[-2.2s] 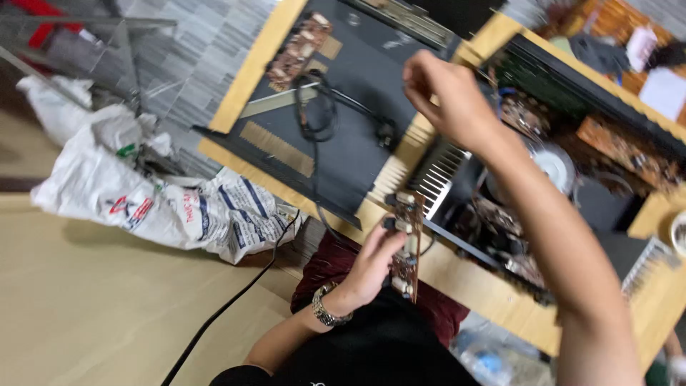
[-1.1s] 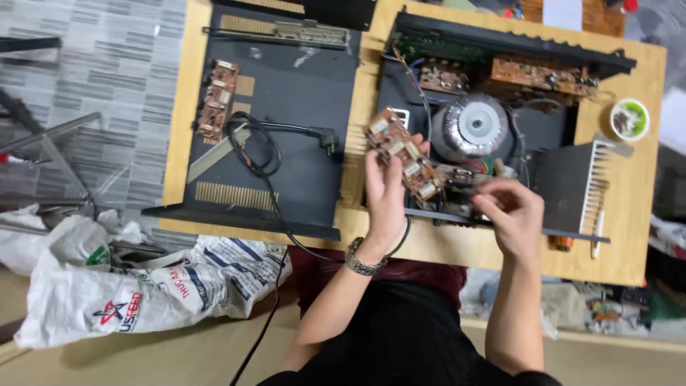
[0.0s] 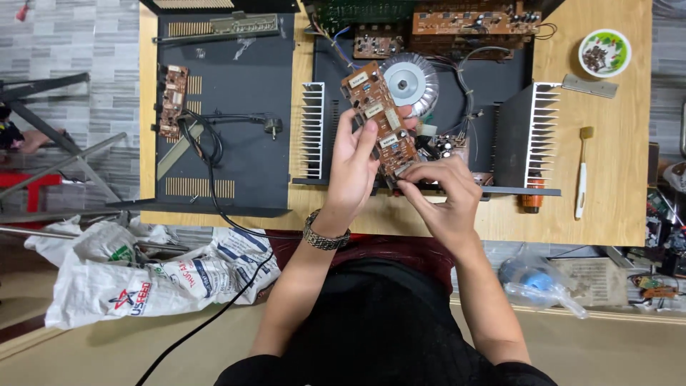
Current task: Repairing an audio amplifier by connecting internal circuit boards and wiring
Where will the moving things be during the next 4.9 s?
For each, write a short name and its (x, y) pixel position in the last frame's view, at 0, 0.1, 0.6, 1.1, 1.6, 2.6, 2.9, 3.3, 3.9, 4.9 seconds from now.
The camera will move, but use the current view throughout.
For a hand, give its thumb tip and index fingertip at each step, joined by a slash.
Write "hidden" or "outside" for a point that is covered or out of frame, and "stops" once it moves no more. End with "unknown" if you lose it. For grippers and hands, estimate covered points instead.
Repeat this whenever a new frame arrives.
long brown circuit board with white resistors: (381, 121) (385, 119) (378, 81) (355, 68) (338, 77) (349, 89) (348, 98) (346, 113) (345, 120) (347, 125)
left hand: (370, 125)/(370, 108) (375, 124)/(373, 105) (370, 86)/(358, 62) (355, 59)/(339, 33) (334, 25)/(318, 39) (362, 41)/(361, 28) (361, 58)/(358, 60) (359, 72)/(357, 74) (360, 85)/(360, 89) (362, 96)/(361, 98)
right hand: (399, 177)/(405, 177) (399, 175)/(405, 177) (377, 157)/(385, 145) (368, 113)/(373, 96) (350, 117)/(359, 108) (370, 165)/(371, 151) (372, 183)/(377, 167) (367, 172)/(370, 158) (335, 164)/(342, 150) (336, 167)/(340, 164)

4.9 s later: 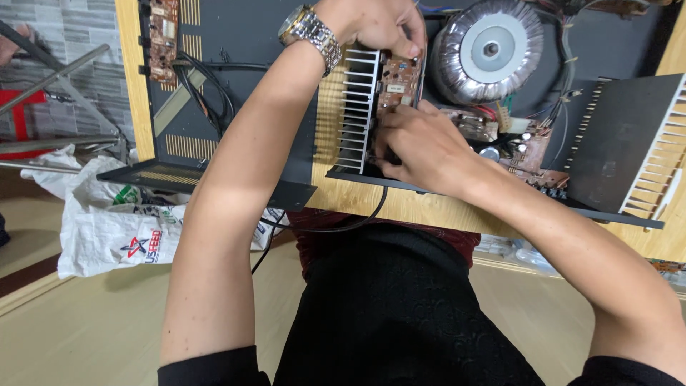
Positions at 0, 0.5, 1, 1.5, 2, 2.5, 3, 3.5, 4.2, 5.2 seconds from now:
left hand: (419, 56)/(417, 58) (413, 59)/(409, 60) (400, 57)/(403, 63) (405, 58)/(402, 63) (409, 58)/(406, 64) (389, 55)/(405, 67) (409, 57)/(406, 64) (411, 57)/(412, 63) (408, 54)/(393, 50) (410, 56)/(392, 64)

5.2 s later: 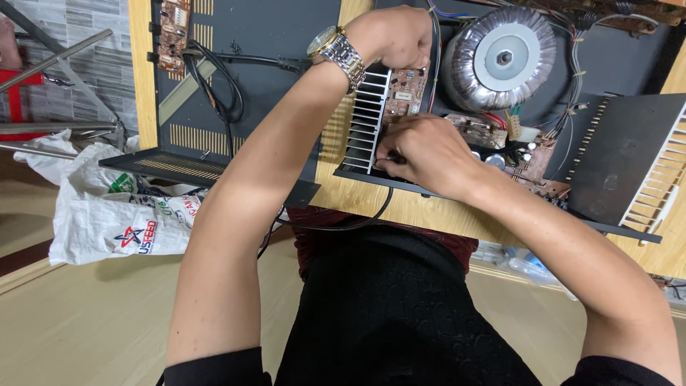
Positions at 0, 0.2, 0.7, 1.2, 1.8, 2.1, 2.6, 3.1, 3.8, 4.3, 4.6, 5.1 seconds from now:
left hand: (420, 61)/(403, 68) (419, 62)/(408, 70) (412, 59)/(410, 70) (412, 62)/(413, 73) (407, 62)/(408, 73) (422, 67)/(420, 72) (413, 68)/(410, 72) (418, 66)/(414, 75) (422, 67)/(410, 75) stops
right hand: (381, 163)/(383, 160) (379, 169)/(386, 160) (378, 169)/(387, 159) (381, 167)/(388, 163) (382, 170)/(390, 162) (381, 171)/(390, 166) (379, 172)/(389, 169) (387, 154)/(392, 158) (383, 152)/(386, 151) stops

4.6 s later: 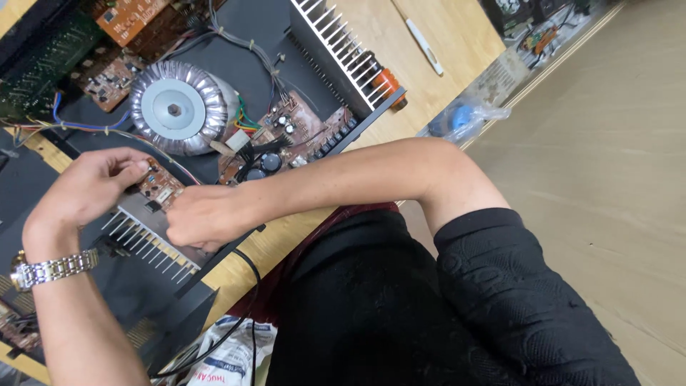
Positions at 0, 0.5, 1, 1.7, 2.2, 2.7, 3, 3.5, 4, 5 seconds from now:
right hand: (207, 230)/(208, 229) (205, 235)/(204, 232) (208, 233)/(207, 232) (209, 238)/(204, 232) (208, 246)/(207, 234) (204, 243)/(204, 230) (205, 233)/(204, 229) (200, 235)/(201, 233) (206, 234)/(203, 229) (195, 237)/(197, 228)

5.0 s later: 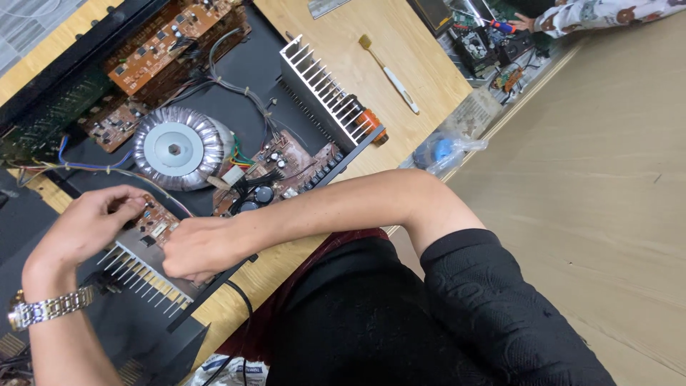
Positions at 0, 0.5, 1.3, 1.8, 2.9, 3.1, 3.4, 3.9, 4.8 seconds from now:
long brown circuit board with white resistors: (169, 236) (172, 237) (153, 241) (271, 195) (147, 265) (145, 264) (145, 265) (145, 261) (135, 260)
left hand: (145, 199)/(150, 211) (146, 202)/(156, 206) (125, 195)/(138, 195) (306, 151)/(311, 149) (118, 227)/(124, 224) (116, 227)/(121, 224) (118, 230)/(125, 227) (113, 230)/(124, 222) (119, 199)/(123, 201)
right hand: (193, 270)/(197, 260) (203, 267)/(206, 265) (187, 275)/(196, 265) (234, 264)/(243, 254) (172, 294)/(174, 289) (174, 283)/(183, 291) (183, 288)/(185, 290) (181, 287)/(181, 288) (159, 317)/(165, 300)

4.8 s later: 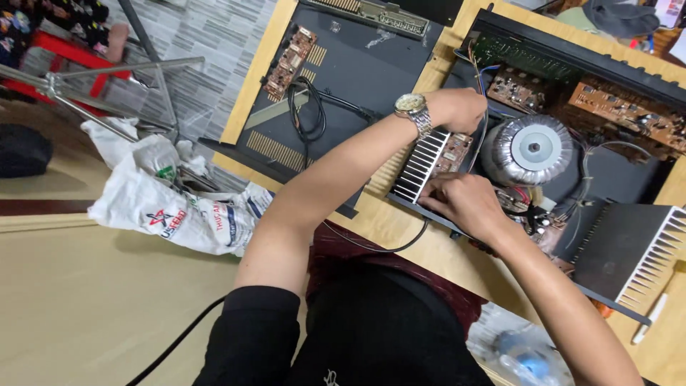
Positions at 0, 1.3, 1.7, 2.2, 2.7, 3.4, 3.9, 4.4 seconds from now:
long brown circuit board with white resistors: (449, 163) (444, 175) (458, 178) (458, 178) (428, 176) (445, 169) (443, 170) (433, 178)
left hand: (471, 127)/(465, 128) (323, 78)/(323, 76) (485, 75)/(487, 75) (532, 119)/(528, 115) (461, 124)/(461, 124) (472, 128)/(471, 136) (461, 126)/(465, 135) (460, 130)/(456, 132)
right hand: (422, 200)/(431, 198) (432, 187)/(443, 191) (511, 117)/(499, 111) (516, 125)/(505, 117) (521, 123)/(524, 124) (487, 152)/(487, 149) (469, 143)/(470, 142) (451, 143)/(457, 137)

